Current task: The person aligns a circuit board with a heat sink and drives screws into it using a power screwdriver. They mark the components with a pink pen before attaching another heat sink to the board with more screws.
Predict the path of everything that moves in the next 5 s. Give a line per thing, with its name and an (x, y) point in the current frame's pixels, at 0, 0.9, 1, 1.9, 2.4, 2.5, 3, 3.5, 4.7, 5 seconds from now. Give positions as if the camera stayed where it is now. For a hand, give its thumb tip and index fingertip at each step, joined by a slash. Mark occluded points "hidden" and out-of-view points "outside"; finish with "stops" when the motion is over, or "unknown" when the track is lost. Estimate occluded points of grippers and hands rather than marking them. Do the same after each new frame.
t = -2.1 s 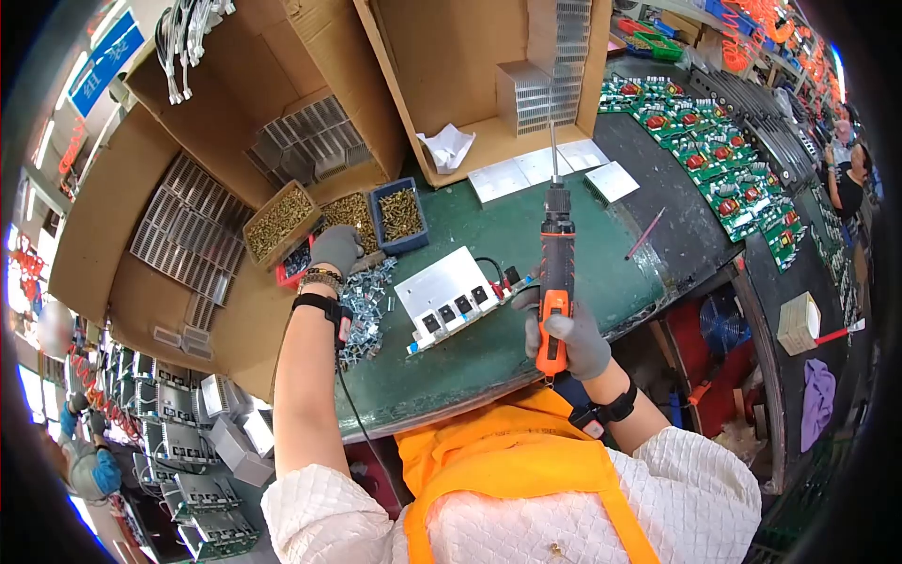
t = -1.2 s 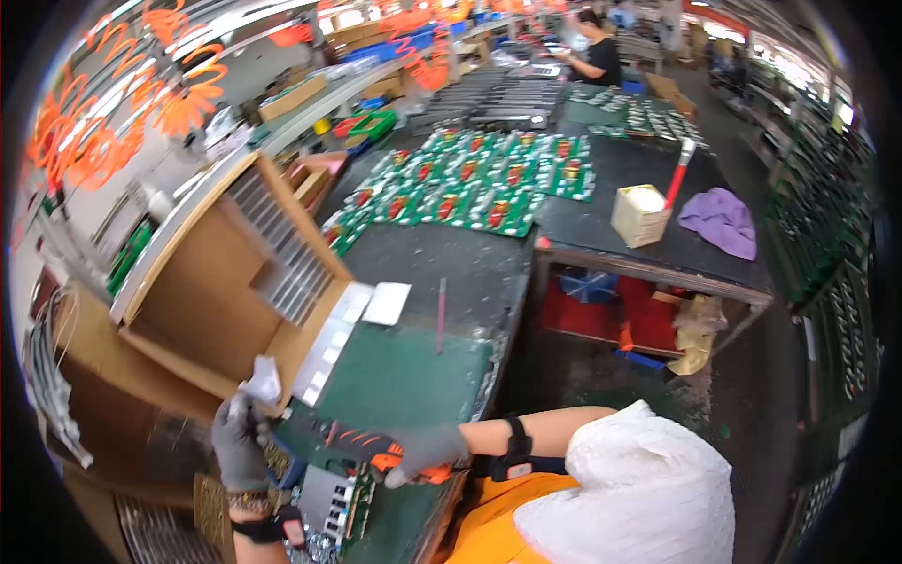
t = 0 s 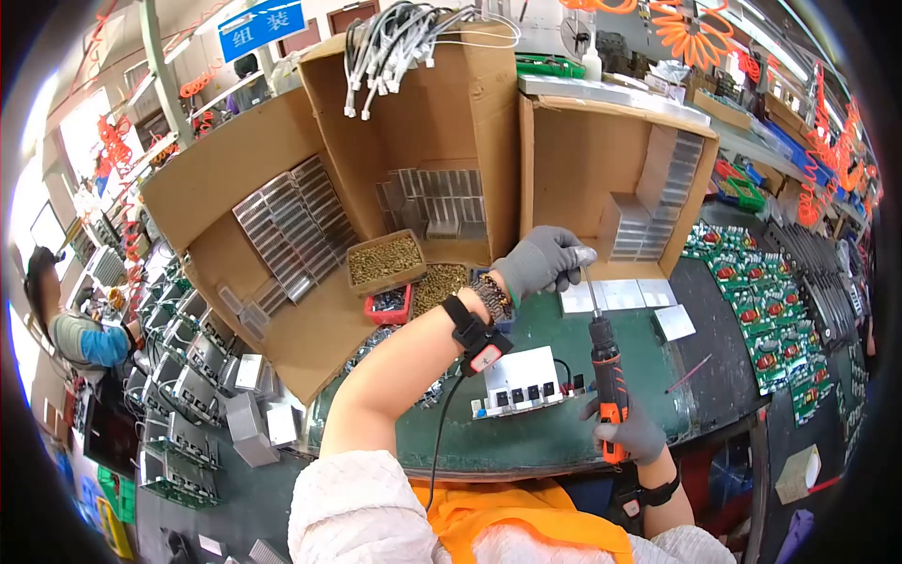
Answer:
small aluminium heat sink: hidden hidden hidden hidden hidden hidden (306, 291) (324, 305) (575, 365) (572, 369)
left hand: (592, 251)/(583, 267) (299, 307)/(282, 293) (306, 298)/(286, 291) (306, 285)/(279, 294) (304, 286)/(282, 298) (307, 297)/(286, 298) (310, 305)/(292, 300) (334, 306)/(327, 297) (585, 347)/(582, 350) (579, 353)/(578, 353)

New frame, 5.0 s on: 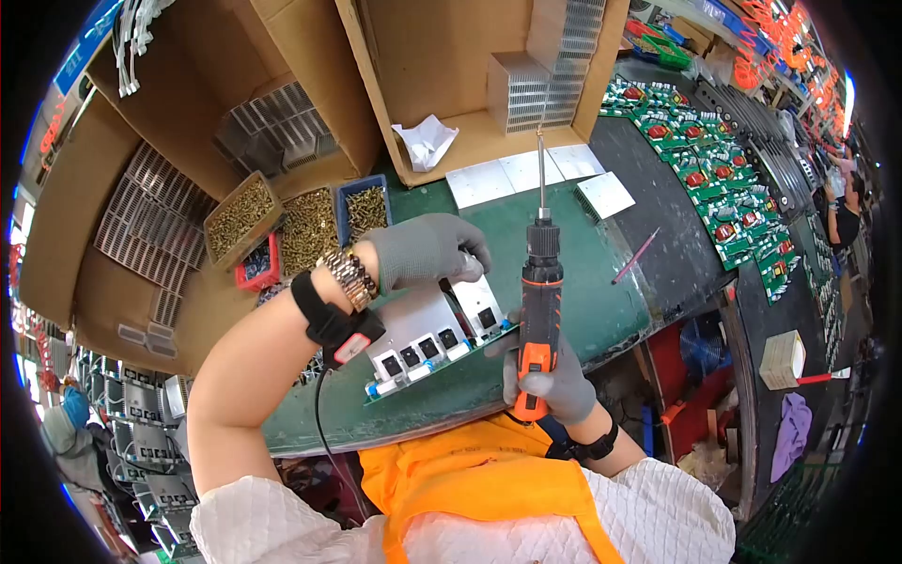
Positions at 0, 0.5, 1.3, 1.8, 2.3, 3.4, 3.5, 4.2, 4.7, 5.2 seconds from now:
orange and black power screwdriver: (540, 310) (539, 303) (552, 404) (559, 411) (560, 421) (562, 416) (562, 415) (559, 414) (555, 414) (563, 418)
small aluminium heat sink: (475, 298) (485, 299) (465, 265) (472, 273) (475, 279) (467, 291) (466, 290) (472, 296) (474, 297) (487, 296)
brass screw: (540, 138) (546, 139) (478, 299) (482, 304) (491, 307) (490, 310) (490, 309) hidden hidden hidden
left hand: (478, 275)/(478, 272) (485, 350)/(478, 260) (460, 305)/(462, 246) (467, 317)/(461, 249) (475, 318)/(463, 251) (468, 277)/(460, 260) (465, 278)/(458, 258) (466, 278)/(461, 259) (468, 275)/(468, 259) (500, 337)/(470, 267)
right hand: (524, 384)/(511, 311) (522, 370)/(513, 309) (551, 457)/(552, 404) (564, 460)/(550, 411) (566, 479)/(544, 436) (564, 470)/(558, 415) (564, 469)/(559, 415) (558, 468)/(554, 416) (550, 466)/(553, 412) (568, 478)/(557, 429)

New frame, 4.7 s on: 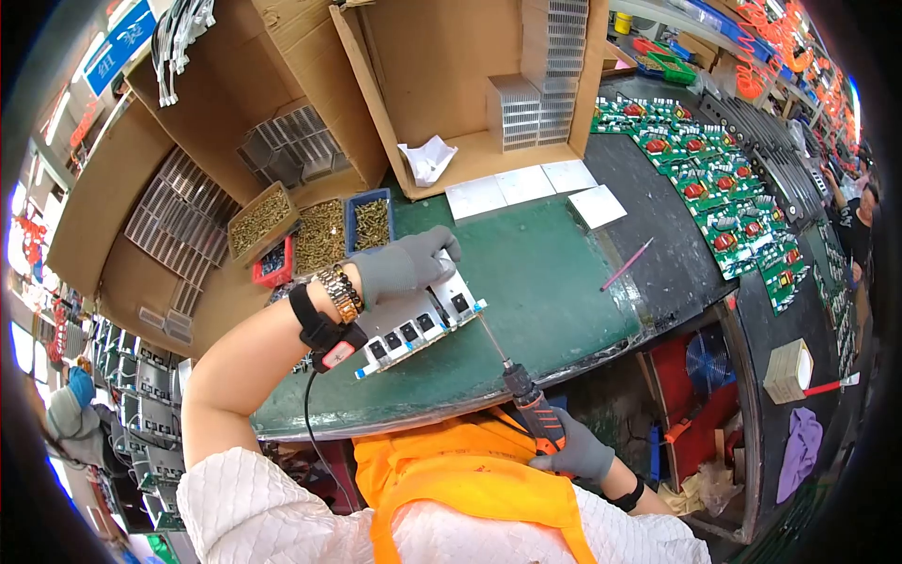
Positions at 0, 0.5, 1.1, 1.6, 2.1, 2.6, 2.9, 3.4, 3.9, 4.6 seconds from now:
orange and black power screwdriver: (537, 415) (541, 416) (539, 419) (538, 420) (534, 410) (534, 418) (544, 356) (500, 306) (491, 299) (480, 300)
small aluminium heat sink: (451, 290) (460, 288) (462, 286) (460, 284) (449, 268) (452, 270) (463, 288) (441, 285) stops
left hand: (449, 272)/(451, 259) (472, 327)/(453, 267) (470, 326)/(454, 266) (462, 319)/(454, 263) (451, 297)/(446, 259) (458, 304)/(446, 259) (471, 328)/(458, 261) (319, 251)/(319, 227) (322, 248)/(322, 246) (369, 164)/(380, 167)
right hand: (528, 465)/(537, 414) (540, 475)/(537, 429) (536, 476)/(537, 429) (538, 480)/(528, 429) (535, 468)/(523, 435) (538, 472)/(522, 435) (527, 428)/(522, 374) (477, 371)/(480, 313) (469, 360)/(476, 315) (479, 369)/(480, 299)

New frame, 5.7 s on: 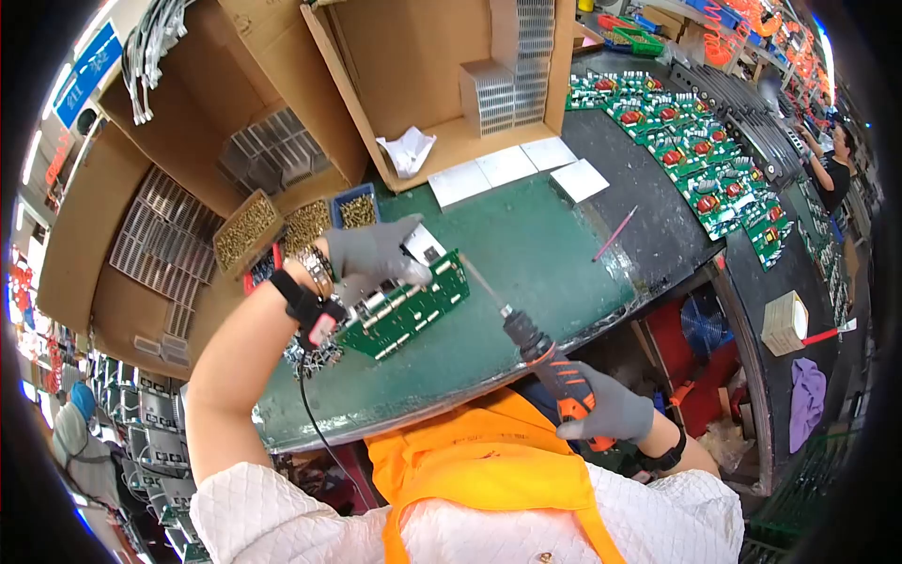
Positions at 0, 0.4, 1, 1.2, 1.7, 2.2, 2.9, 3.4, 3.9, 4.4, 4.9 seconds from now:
orange and black power screwdriver: (557, 372) (533, 376) (529, 381) (530, 386) (527, 391) (522, 394) (557, 302) (456, 270) stops
green circuit board with large heat sink: (397, 303) (398, 306) (396, 301) (398, 305) (399, 305) (397, 305) (409, 311) (406, 352) (400, 342) (383, 343) (379, 342)
small aluminium heat sink: (423, 245) (419, 242) (428, 249) (432, 252) (434, 256) (435, 256) (448, 269) (445, 312) (436, 294) (419, 283) (417, 284)
pink pen: (615, 234) (615, 234) (615, 234) (615, 234) (615, 234) (615, 234) (615, 234) (612, 206) (506, 294) (442, 297) (439, 298)
brass screw: (462, 258) (436, 280) (442, 291) (444, 294) (445, 296) (445, 293) hidden hidden hidden hidden hidden
left hand: (422, 284)/(415, 219) (418, 278)/(415, 219) (420, 254)/(427, 222) (417, 259)/(439, 228) (419, 259)/(439, 239) (421, 261)/(441, 239) (410, 371)/(377, 273) (397, 395)/(355, 325) (402, 375)/(348, 314) (396, 373)/(336, 314) (394, 372)/(336, 311)
right hand: (558, 432)/(550, 372) (537, 431)/(531, 377) (543, 441)/(524, 395) (545, 447)/(524, 403) (535, 456)/(519, 412) (534, 456)/(514, 418) (575, 322)/(570, 295) (621, 222)/(623, 220) (468, 295)/(449, 284) (381, 334)/(389, 332) (377, 343)/(389, 337)

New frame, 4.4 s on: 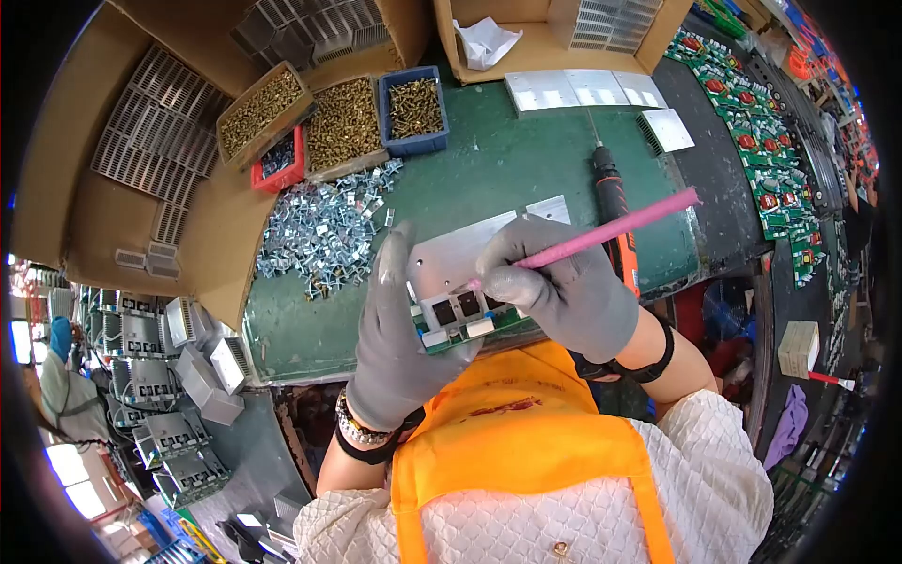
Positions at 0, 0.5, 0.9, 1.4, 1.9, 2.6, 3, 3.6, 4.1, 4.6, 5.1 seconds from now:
green circuit board with large heat sink: (459, 279) (455, 278) (456, 279) (455, 280) (452, 279) (442, 271) (441, 270) (454, 279) (451, 277) (452, 278) (447, 259)
pink pen: (585, 240) (569, 237) (570, 242) (573, 253) (582, 263) (538, 255) (536, 254) (579, 228) (574, 237) (580, 230) (535, 270)
right hand: (487, 280)/(490, 274) (472, 289)/(484, 278) (473, 293)/(485, 282) (472, 301)/(484, 290) (474, 311)/(483, 308) (450, 315)/(463, 313) (450, 313)/(461, 313) (475, 275)/(485, 272) (467, 285)/(479, 274) (473, 291)/(483, 285) (449, 332)/(463, 322)

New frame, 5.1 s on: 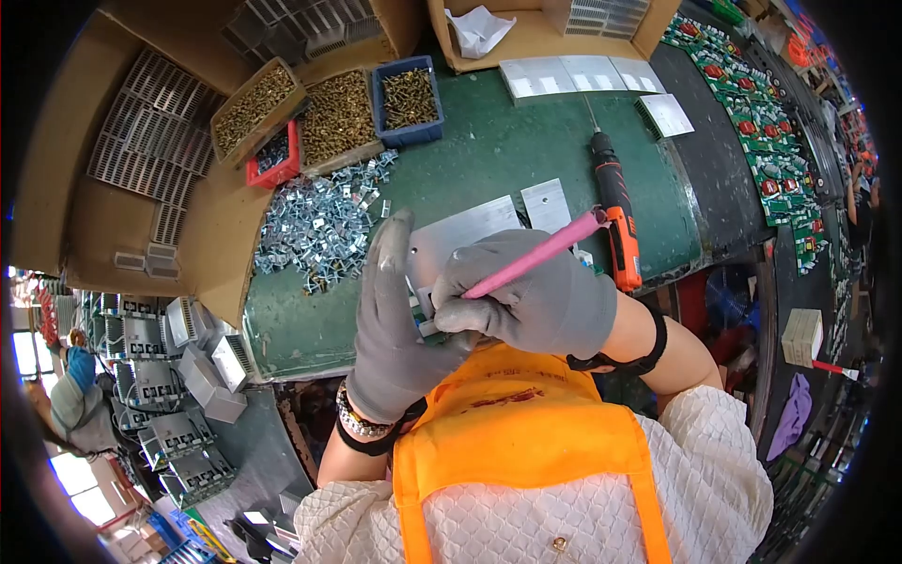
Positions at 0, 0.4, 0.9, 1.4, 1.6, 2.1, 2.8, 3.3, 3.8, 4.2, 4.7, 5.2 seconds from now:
orange and black power screwdriver: (615, 204) (615, 204) (615, 204) (615, 204) (615, 204) (615, 204) (615, 204) (615, 204) (615, 204) (615, 204) (615, 204) (669, 278)
green circuit board with large heat sink: (443, 248) (442, 249) (441, 250) (451, 266) (465, 268) (468, 269) (466, 266) (466, 266) (465, 265) (498, 292) (487, 218) (486, 219)
small aluminium heat sink: (545, 203) (544, 203) (544, 203) (546, 200) (546, 191) (545, 191) (549, 201) (547, 200) (548, 200) (575, 271) (554, 204) (555, 213)
pink pen: (530, 257) (528, 251) (526, 252) (583, 229) (614, 206) (625, 199) (629, 256) (626, 255) (626, 253) (718, 213) (716, 187) (716, 187)
left hand: (466, 318)/(405, 223) (465, 316)/(406, 223) (465, 319)/(405, 228) (463, 317)/(406, 220) (467, 313)/(411, 222) (469, 314)/(410, 220) (468, 311)/(409, 221) (470, 311)/(410, 219) (473, 313)/(410, 220) (492, 344)/(448, 279) (477, 286)/(450, 209) (367, 196)/(369, 182)
right hand: (444, 323)/(459, 312) (445, 315)/(456, 308) (443, 308)/(457, 310) (476, 289)/(481, 287) (523, 251)/(517, 257) (531, 245)/(531, 257) (528, 282)/(540, 276) (521, 285)/(539, 275) (526, 280)/(540, 273) (696, 179)/(696, 164) (623, 244)/(643, 205) (672, 279)/(633, 253)

